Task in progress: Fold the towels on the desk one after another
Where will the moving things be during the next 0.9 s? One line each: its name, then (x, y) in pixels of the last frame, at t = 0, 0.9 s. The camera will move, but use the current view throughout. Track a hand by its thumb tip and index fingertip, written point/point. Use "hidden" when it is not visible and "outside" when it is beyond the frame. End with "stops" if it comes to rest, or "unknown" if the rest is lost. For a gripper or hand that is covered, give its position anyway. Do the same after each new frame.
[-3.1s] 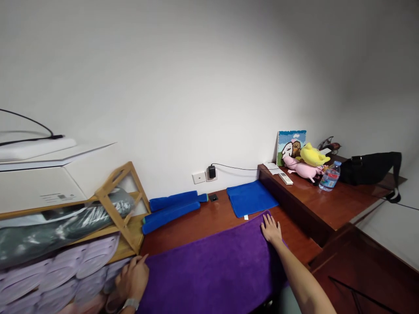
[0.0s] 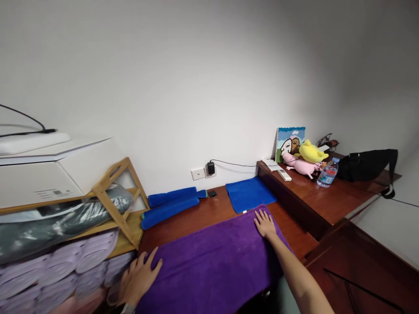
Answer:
left hand: (158, 262)/(155, 249) (170, 257)/(168, 243)

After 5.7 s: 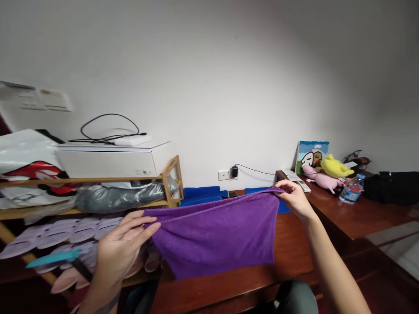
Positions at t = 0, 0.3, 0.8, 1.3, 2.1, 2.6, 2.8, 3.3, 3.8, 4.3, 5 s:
purple towel: (219, 235) (228, 243) (227, 246) (228, 251) stops
right hand: (274, 190)/(273, 188) (263, 198)/(263, 196) (248, 213)/(246, 209) (252, 259)/(256, 245) (248, 221)/(251, 214) (236, 240)/(239, 230) (255, 237)/(258, 228) (241, 258)/(244, 244) (234, 236)/(235, 226) (240, 220)/(242, 213) (236, 256)/(238, 242)

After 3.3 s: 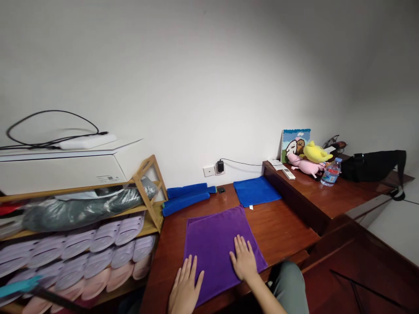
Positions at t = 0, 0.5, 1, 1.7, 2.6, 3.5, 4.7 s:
left hand: (201, 274)/(196, 258) (205, 243)/(203, 232) (204, 231)/(199, 222) (200, 264)/(197, 248) (200, 235)/(196, 225) (191, 270)/(186, 254) (196, 237)/(193, 228)
right hand: (231, 253)/(233, 239) (222, 233)/(224, 223) (229, 216)/(231, 208) (226, 253)/(227, 238) (223, 222)/(225, 213) (238, 248)/(240, 235) (233, 219)/(236, 211)

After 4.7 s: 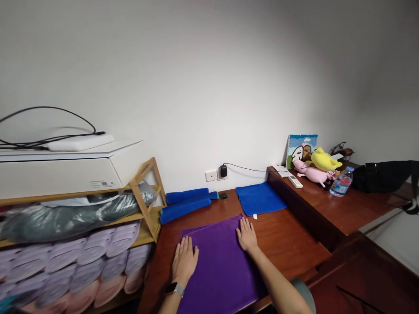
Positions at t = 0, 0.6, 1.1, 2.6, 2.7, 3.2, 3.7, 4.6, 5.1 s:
left hand: (197, 248)/(193, 238) (187, 285)/(182, 266) (216, 286)/(217, 267) (199, 308)/(195, 283) (201, 305)/(196, 281) (204, 293)/(200, 273) (194, 281)/(191, 262) (196, 242)/(189, 233) (203, 263)/(203, 248)
right hand: (237, 230)/(240, 220) (242, 261)/(245, 246) (222, 268)/(223, 252) (248, 272)/(250, 255) (246, 271)/(248, 254) (236, 270)/(238, 253) (244, 251)/(246, 237) (238, 223)/(241, 215) (242, 259)/(242, 244)

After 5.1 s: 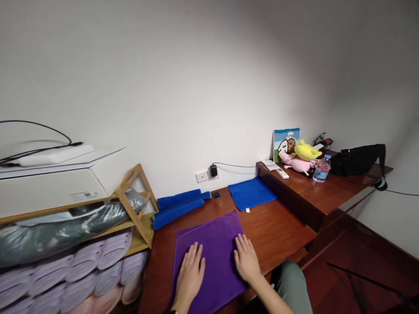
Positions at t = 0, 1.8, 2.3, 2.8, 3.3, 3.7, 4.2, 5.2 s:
purple towel: (213, 259) (223, 246) (246, 224) (248, 189) (249, 196) stops
blue towel with green trim: (204, 196) (204, 196) (204, 196) (204, 196) (204, 196) (204, 196) (201, 201) (181, 175)
left hand: (198, 262)/(198, 248) (207, 221)/(202, 226) (223, 207)/(224, 207) (228, 196)/(230, 195) (171, 266)/(172, 257) (170, 263)/(170, 256) (168, 268)/(169, 259) (169, 265)/(169, 255)
right hand: (236, 252)/(236, 239) (259, 233)/(257, 236) (275, 199)/(270, 199) (257, 186)/(256, 180) (261, 225)/(259, 224) (201, 224)/(198, 226) (207, 200)/(209, 201) (171, 144)/(172, 147)

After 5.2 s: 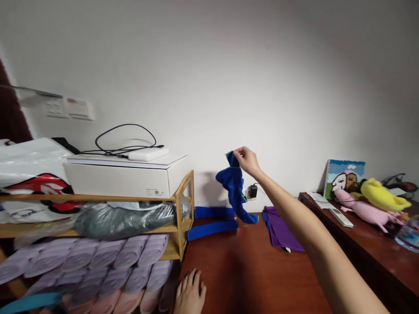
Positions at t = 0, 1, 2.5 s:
blue towel with green trim: (234, 188) (276, 242) outside
left hand: (198, 283)/(199, 271) (244, 226)/(244, 209) (294, 225)/(305, 222)
right hand: (233, 156)/(233, 158) (275, 146)/(272, 146) (285, 237)/(282, 212)

